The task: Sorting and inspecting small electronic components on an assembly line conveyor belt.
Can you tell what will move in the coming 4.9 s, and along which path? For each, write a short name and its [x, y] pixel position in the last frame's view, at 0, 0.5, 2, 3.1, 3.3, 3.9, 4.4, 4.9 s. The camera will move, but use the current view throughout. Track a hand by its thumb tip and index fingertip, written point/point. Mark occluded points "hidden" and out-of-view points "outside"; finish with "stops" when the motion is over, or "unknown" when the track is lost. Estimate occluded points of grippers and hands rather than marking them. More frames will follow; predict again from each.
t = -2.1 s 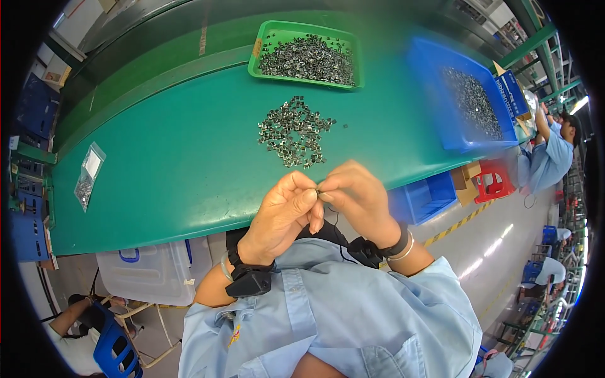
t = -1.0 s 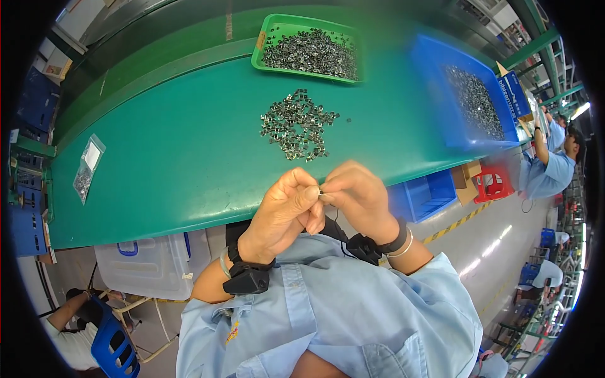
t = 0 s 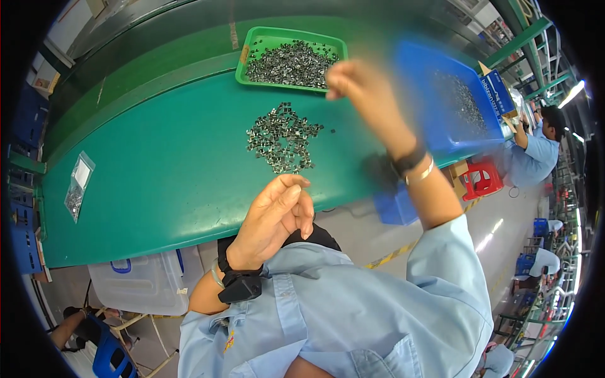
small black and silver component: [333, 131] [333, 130] [304, 190] [307, 200] [307, 202] [309, 199] hidden hidden
left hand: [292, 186]/[307, 183] [296, 192]/[308, 192] [293, 188]/[301, 190] [293, 194]/[303, 196] [294, 195]/[304, 198] [295, 191]/[303, 200] [285, 184]/[297, 184] [286, 186]/[298, 182]
right hand: [330, 81]/[328, 77] [341, 133]/[340, 125] [310, 194]/[311, 185] [311, 206]/[313, 198] [312, 204]/[312, 199] [311, 203]/[317, 196] [323, 130]/[326, 126] [327, 126]/[325, 117]

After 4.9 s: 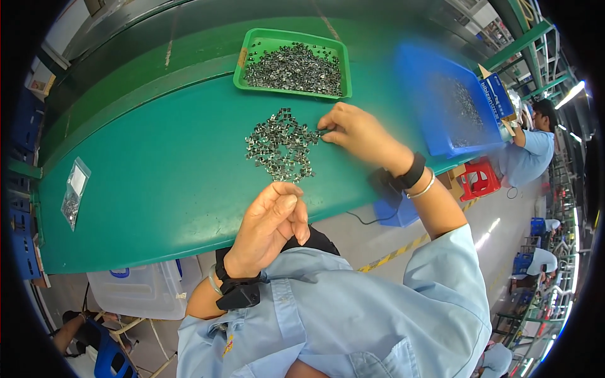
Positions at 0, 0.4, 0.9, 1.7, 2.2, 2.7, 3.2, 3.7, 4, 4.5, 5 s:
small black and silver component: [321, 133] [317, 160] [313, 170] [306, 190] [303, 198] [310, 205] [309, 212] [312, 210] [312, 205] hidden hidden
left hand: [288, 196]/[300, 192] [298, 187]/[308, 181] [299, 172]/[307, 165] [294, 190]/[305, 185] [293, 194]/[300, 197] [297, 201]/[304, 204] [293, 204]/[302, 205] [298, 203]/[304, 207] [297, 198]/[307, 203] [286, 193]/[300, 191] [292, 196]/[303, 194]
right hand: [329, 133]/[327, 123] [328, 162]/[326, 154] [337, 154]/[336, 147] [315, 192]/[313, 181] [311, 200]/[311, 191] [314, 207]/[316, 199] [312, 213]/[315, 206] [314, 212]/[319, 207] [314, 204]/[320, 198] [333, 96]/[331, 86] [334, 150]/[332, 142]

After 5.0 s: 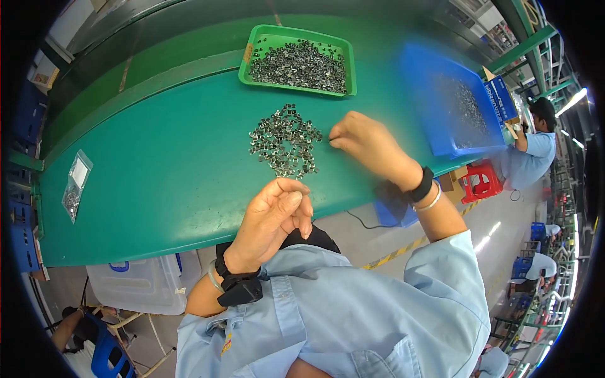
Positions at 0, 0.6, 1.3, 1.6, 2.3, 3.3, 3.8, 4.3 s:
small black and silver component: [330, 141] [314, 197] [312, 204] [315, 208] [314, 215] hidden hidden hidden
left hand: [294, 192]/[305, 190] [298, 191]/[310, 191] [299, 197]/[306, 201] [300, 199]/[305, 204] [298, 204]/[306, 207] [286, 191]/[300, 189] unknown
right hand: [337, 146]/[335, 138] [318, 198]/[320, 189] [315, 206]/[317, 196] [315, 211]/[319, 200] [315, 213]/[321, 209] [343, 77]/[345, 70] [328, 137]/[327, 131] [325, 143]/[328, 136]

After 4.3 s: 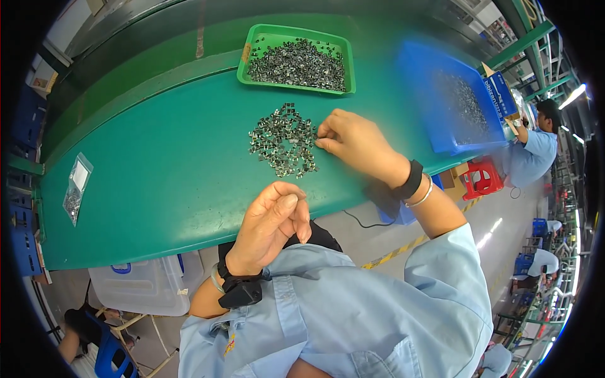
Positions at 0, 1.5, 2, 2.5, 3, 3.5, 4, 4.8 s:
small black and silver component: [315, 141] [309, 186] [310, 192] [311, 201] [319, 207] [318, 217] [320, 209] hidden
right hand: [325, 142]/[328, 135] [317, 189]/[317, 176] [316, 193]/[319, 184] [315, 202]/[317, 192] [320, 208]/[322, 200] [319, 215]/[325, 208] [320, 209]/[326, 203] [330, 94]/[319, 90]

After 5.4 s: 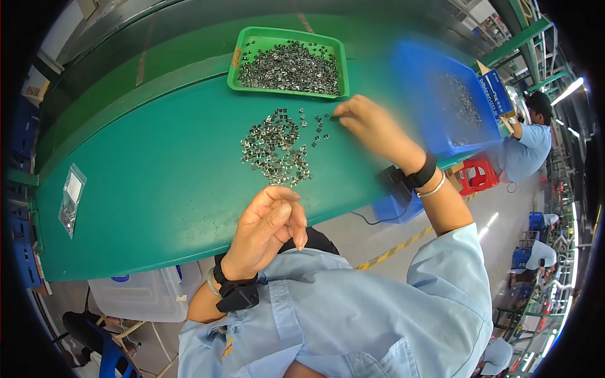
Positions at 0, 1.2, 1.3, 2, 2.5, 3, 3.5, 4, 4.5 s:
small black and silver component: [334, 118] [303, 190] [303, 194] [308, 211] [309, 214] [312, 218] [313, 217] hidden hidden
left hand: [281, 206]/[295, 196] [293, 194]/[300, 187] [295, 198]/[302, 191] [296, 209]/[302, 210] [299, 212]/[304, 213] [299, 213]/[303, 217] [300, 210]/[306, 217] [293, 201]/[306, 196] [295, 205]/[307, 201]
right hand: [346, 122]/[340, 116] [307, 194]/[309, 185] [308, 196]/[310, 187] [312, 216]/[315, 206] [314, 218]/[318, 211] [312, 221]/[318, 217] [314, 219]/[321, 215] [334, 80]/[333, 77] [336, 119]/[333, 113]

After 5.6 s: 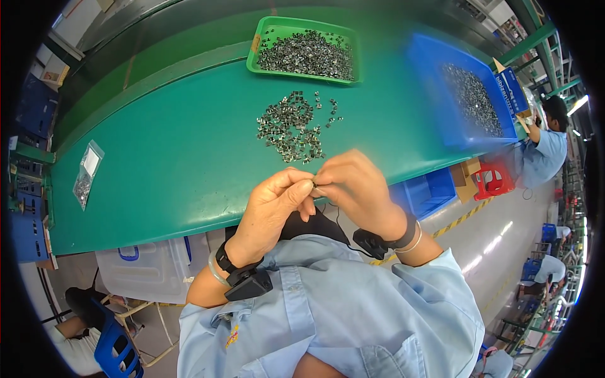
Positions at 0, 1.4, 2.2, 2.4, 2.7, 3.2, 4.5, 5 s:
small black and silver component: hidden hidden hidden hidden hidden [334, 95] [310, 165] [311, 175]
left hand: [304, 182]/[318, 184] [304, 182]/[311, 187] [303, 182]/[307, 190] [305, 181]/[311, 190] [297, 176]/[310, 175] [298, 179]/[311, 176] [301, 164]/[310, 165] [300, 174]/[310, 176]
right hand: [321, 188]/[323, 179] [319, 193]/[325, 186] [319, 195]/[323, 190] [320, 196]/[325, 191] [344, 125]/[348, 122] [342, 93]/[342, 88] [323, 172]/[320, 162] [321, 178]/[321, 170]

